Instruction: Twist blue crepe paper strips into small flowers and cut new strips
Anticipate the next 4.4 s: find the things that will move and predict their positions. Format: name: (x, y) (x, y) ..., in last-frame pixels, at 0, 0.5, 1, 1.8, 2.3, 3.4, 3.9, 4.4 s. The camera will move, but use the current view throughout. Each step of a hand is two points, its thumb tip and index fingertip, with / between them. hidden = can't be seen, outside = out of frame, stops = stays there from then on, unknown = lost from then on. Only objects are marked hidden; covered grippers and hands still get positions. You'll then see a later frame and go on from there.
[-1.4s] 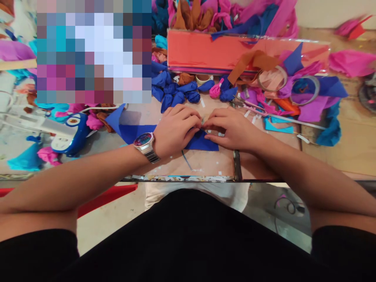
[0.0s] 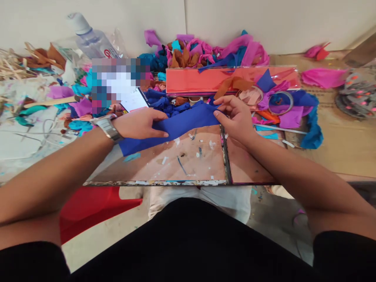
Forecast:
blue crepe paper strip: (172, 128) (166, 156) (173, 158) (178, 154) (177, 156) stops
left hand: (169, 136)/(166, 128) (162, 166)/(174, 154) (205, 127)/(203, 127) (205, 122)/(200, 123) (206, 124)/(202, 124) (207, 123)/(204, 124) stops
right hand: (214, 112)/(214, 105) (208, 121)/(208, 112) (204, 128)/(202, 120) (209, 125)/(206, 119) (208, 124)/(206, 120) stops

